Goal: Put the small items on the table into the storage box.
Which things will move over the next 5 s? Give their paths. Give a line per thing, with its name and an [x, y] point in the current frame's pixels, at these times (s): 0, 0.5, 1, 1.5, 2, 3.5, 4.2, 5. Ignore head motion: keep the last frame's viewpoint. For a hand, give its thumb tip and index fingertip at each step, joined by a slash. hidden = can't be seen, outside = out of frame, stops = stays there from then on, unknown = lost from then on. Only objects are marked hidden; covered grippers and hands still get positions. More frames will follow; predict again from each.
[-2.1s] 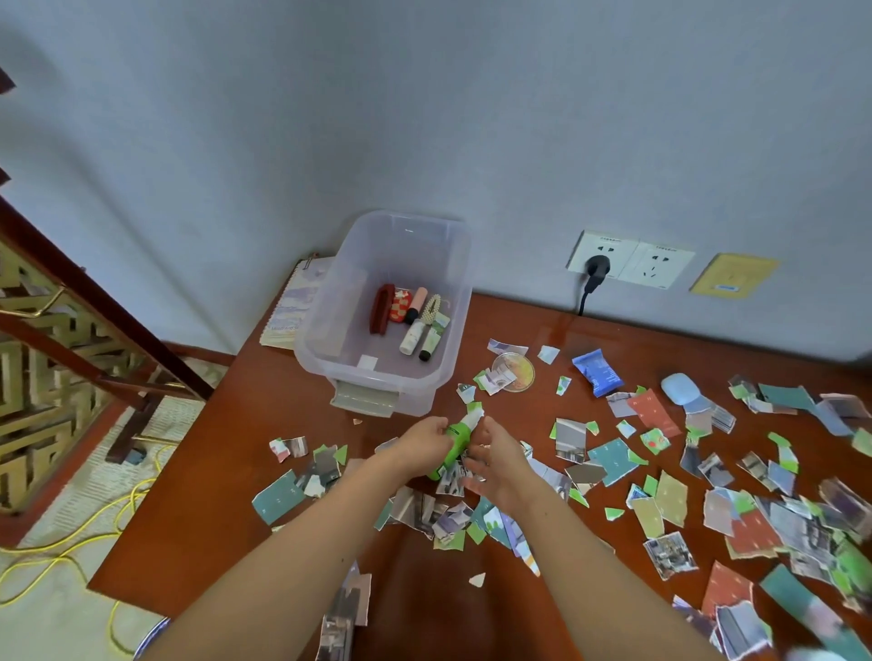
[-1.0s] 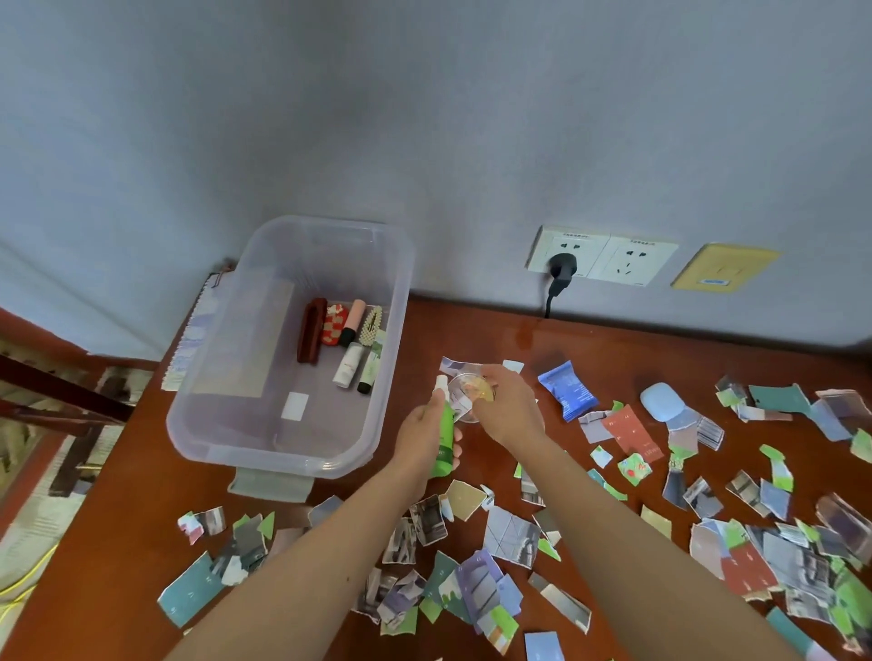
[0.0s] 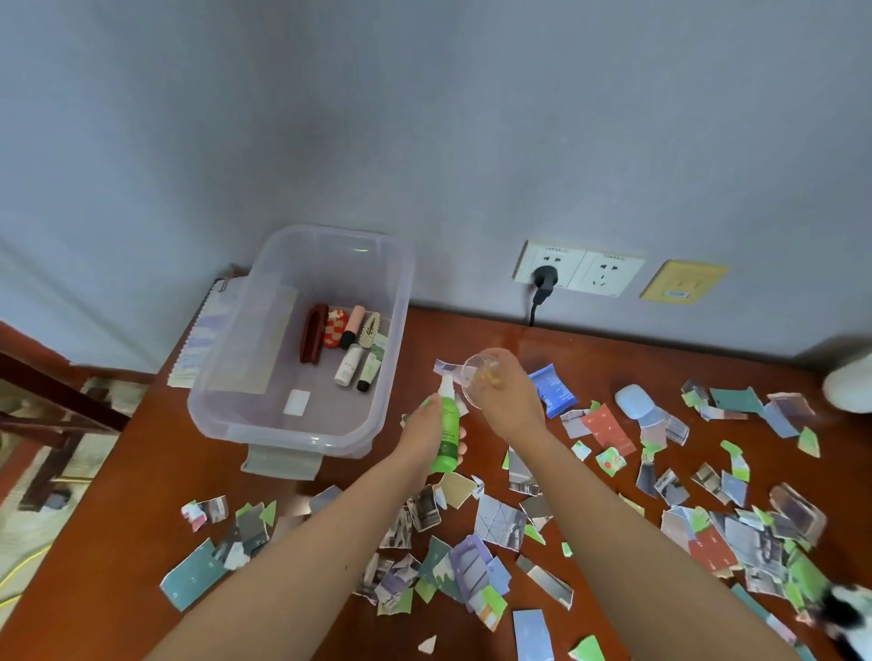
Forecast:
green spray bottle: [447, 428] [411, 394] [286, 341] [299, 353] hidden [291, 361] stops
round clear container with yellow contents: [482, 377] [436, 332] [345, 332] [331, 360] [331, 363] stops
blue snack packet: [552, 390] [552, 390] [552, 390] [552, 390] [552, 390] [552, 390] [550, 387] [590, 394]
left hand: [438, 395]/[461, 417] [400, 357]/[428, 387] [290, 324]/[289, 322] [301, 343]/[307, 335] [299, 331]/[307, 308] [558, 393]/[560, 383] [540, 390]/[533, 379] [595, 381]/[589, 381]
right hand: [474, 375]/[476, 359] [439, 337]/[442, 309] [353, 337]/[349, 314] [317, 349]/[313, 351] [332, 315]/[319, 327] [610, 396]/[596, 382] [573, 377]/[559, 367] [635, 391]/[639, 370]

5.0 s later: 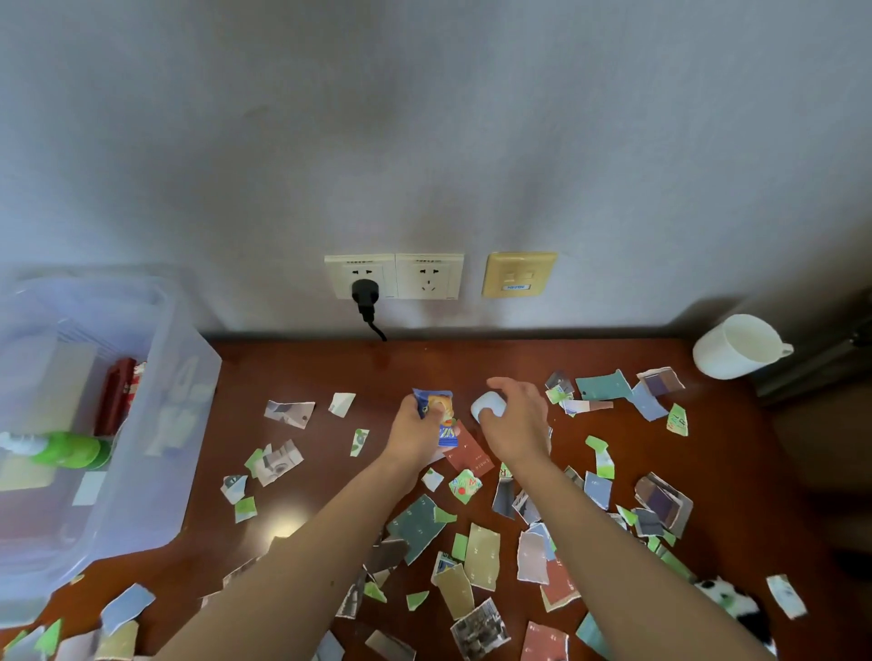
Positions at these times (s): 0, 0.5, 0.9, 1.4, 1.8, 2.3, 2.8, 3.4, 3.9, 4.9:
blue snack packet: [436, 416] [432, 420] [418, 419] [326, 451] [128, 531] outside [66, 505] [105, 514] [23, 558] hidden
light blue rounded case: [488, 406] [479, 409] [463, 411] [369, 441] [159, 513] outside [62, 527] [120, 533] [56, 559] hidden
left hand: [436, 402]/[434, 401] [432, 406]/[429, 404] [420, 406]/[420, 406] [324, 434]/[329, 428] [131, 496]/[150, 475] outside [68, 506]/[84, 499] [82, 513]/[101, 499] [13, 471]/[45, 449] [545, 634]/[565, 627]
right hand: [485, 404]/[490, 378] [472, 418]/[477, 382] [461, 403]/[462, 384] [379, 427]/[368, 406] [185, 489]/[174, 456] outside [86, 530]/[99, 494] [111, 512]/[131, 505] [79, 465]/[43, 462] [606, 628]/[590, 610]

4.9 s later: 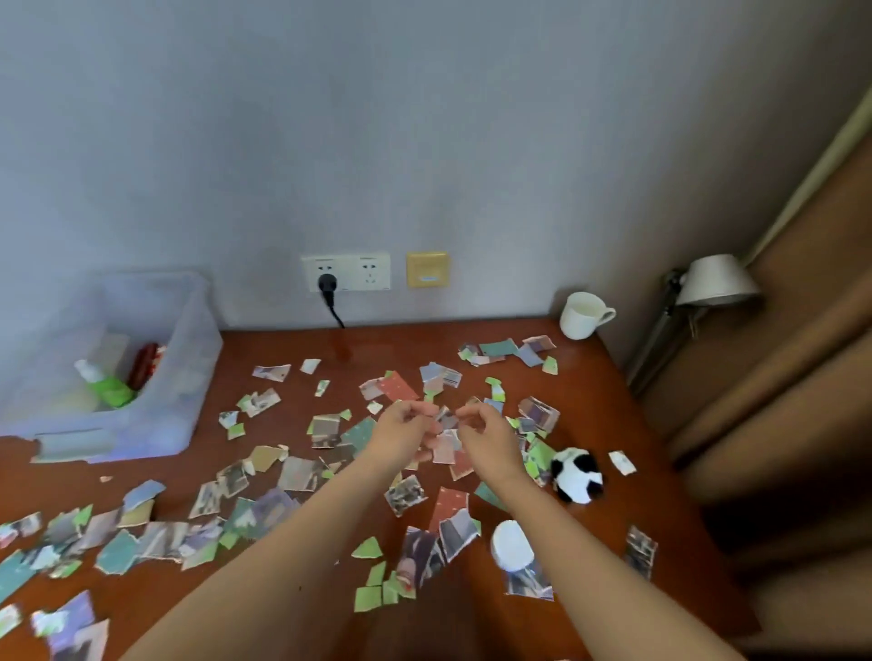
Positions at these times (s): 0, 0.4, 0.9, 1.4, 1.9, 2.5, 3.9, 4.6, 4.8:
white round jar with blue label: [512, 545] [512, 545] [515, 543] [521, 511] [526, 468] [532, 468] [339, 418] [49, 381] [29, 367]
panda plush toy: [576, 476] [576, 476] [576, 476] [576, 476] [569, 474] [560, 472] [383, 410] [109, 362] [87, 344]
left hand: [424, 423]/[434, 414] [487, 490]/[494, 484] [499, 533]/[492, 526] [504, 491]/[503, 507] [530, 437]/[532, 469] [545, 442]/[523, 454] [319, 397]/[340, 410] [37, 358]/[63, 367] [23, 354]/[41, 357]
right hand: [464, 424]/[454, 415] [516, 482]/[507, 473] [528, 535]/[511, 518] [524, 496]/[527, 497] [550, 451]/[539, 448] [564, 483]/[552, 450] [376, 392]/[363, 415] [76, 366]/[112, 349] [55, 347]/[95, 332]

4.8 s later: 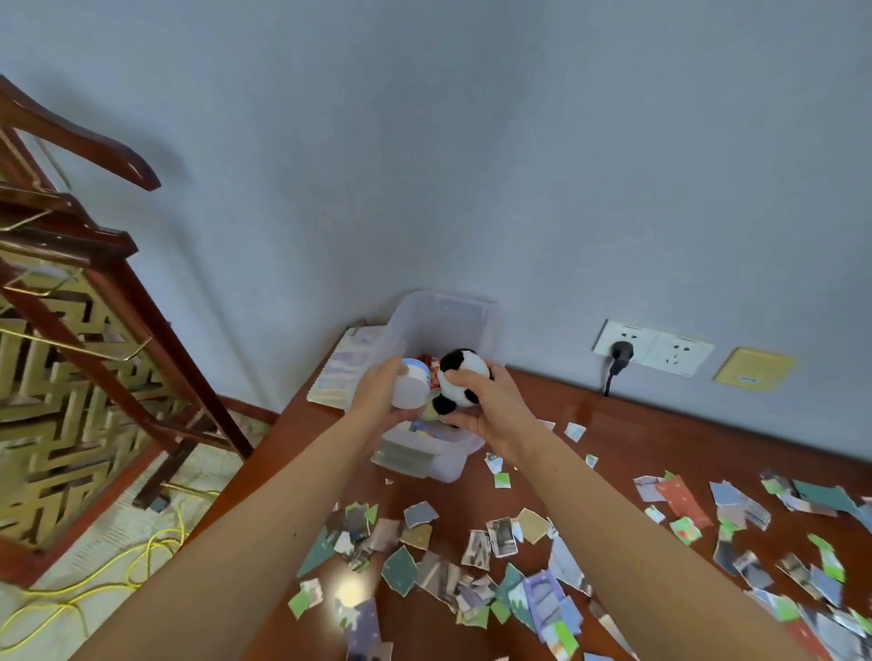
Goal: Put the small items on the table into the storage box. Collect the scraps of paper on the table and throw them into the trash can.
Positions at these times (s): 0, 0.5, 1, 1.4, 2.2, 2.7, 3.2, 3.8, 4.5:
white round jar with blue label: [410, 384] [404, 407] hidden hidden hidden hidden hidden hidden hidden
panda plush toy: [461, 379] [433, 393] [422, 428] [421, 436] [438, 420] stops
left hand: [405, 370]/[407, 371] [418, 406]/[411, 396] [408, 435]/[408, 427] [405, 436]/[404, 431] [409, 428]/[403, 439] [401, 431]/[409, 424] [400, 428]/[408, 419] [367, 521]/[378, 494] outside
right hand: [445, 377]/[459, 364] [421, 409]/[427, 376] [419, 432]/[422, 419] [419, 430]/[425, 422] [432, 431]/[439, 459] [429, 447]/[433, 448] [425, 441]/[424, 434] [410, 551]/[398, 535] outside/[384, 632]

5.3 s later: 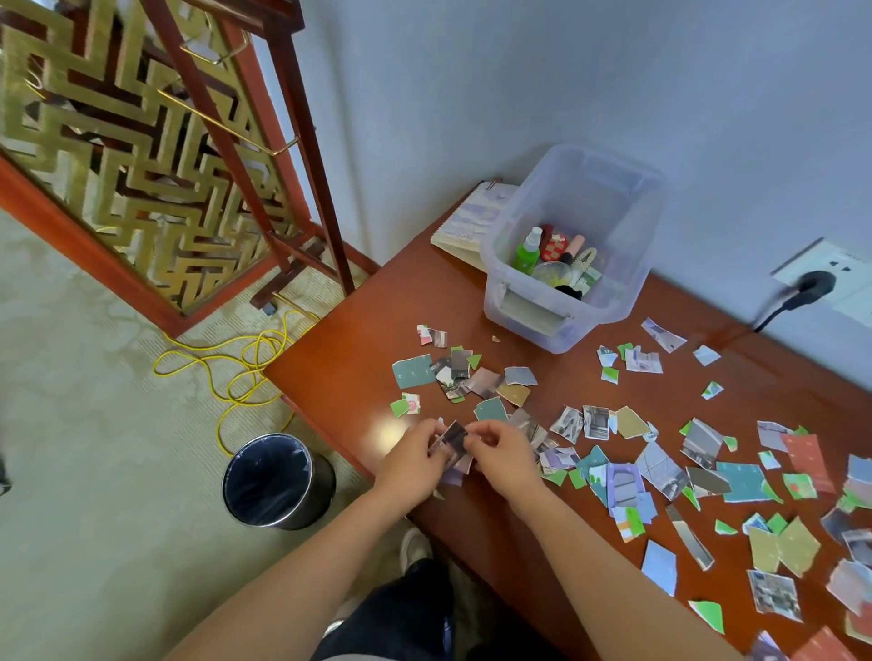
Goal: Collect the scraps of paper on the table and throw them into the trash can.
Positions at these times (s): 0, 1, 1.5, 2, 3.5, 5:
bunch of printed paper scraps: [451, 442] [435, 394] [454, 393] [460, 406] [517, 425] [600, 466]
left hand: [449, 441]/[453, 437] [460, 421]/[444, 412] [448, 431]/[452, 409] [443, 433]/[442, 415] [442, 501]/[445, 494] [519, 486]/[535, 498]
right hand: [467, 438]/[460, 433] [463, 424]/[455, 418] [444, 462]/[466, 456] [441, 470]/[454, 462] [478, 455]/[485, 459] [570, 504]/[568, 501]

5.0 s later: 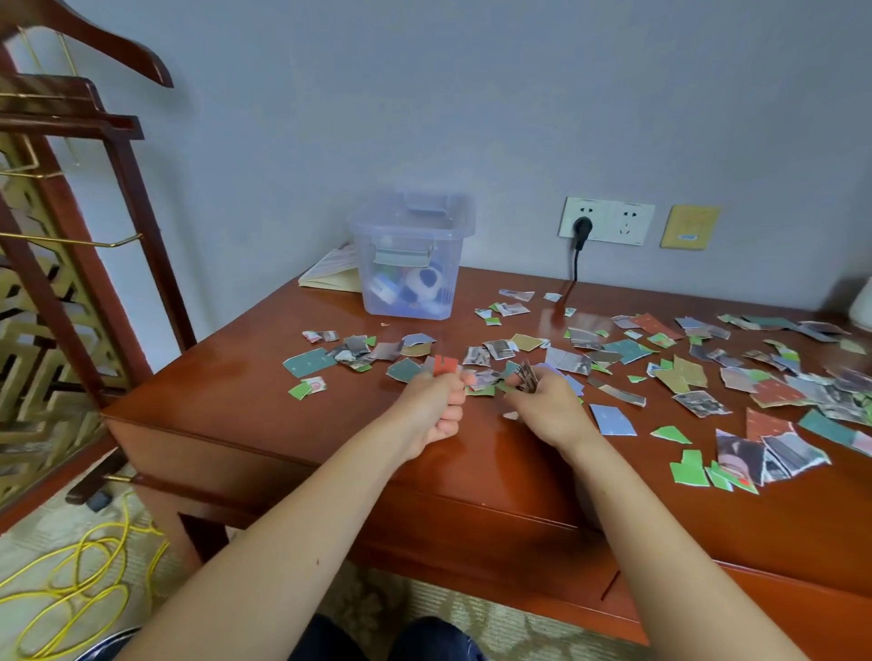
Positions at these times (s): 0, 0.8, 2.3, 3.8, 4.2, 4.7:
bunch of printed paper scraps: [523, 379] [527, 388] [536, 354] [519, 349] [543, 342] [538, 343]
gray printed paper scraps: [480, 380] [480, 380] [480, 380] [454, 371] [452, 379] [454, 391]
left hand: [456, 390]/[474, 384] [497, 408]/[482, 411] [462, 364]/[462, 364] [471, 387]/[451, 366] [476, 379]/[448, 367] [471, 373]/[446, 375]
right hand: [510, 392]/[507, 389] [517, 418]/[511, 414] [506, 368]/[502, 357] [502, 339]/[510, 365] [521, 345]/[514, 363] [510, 352]/[512, 349]

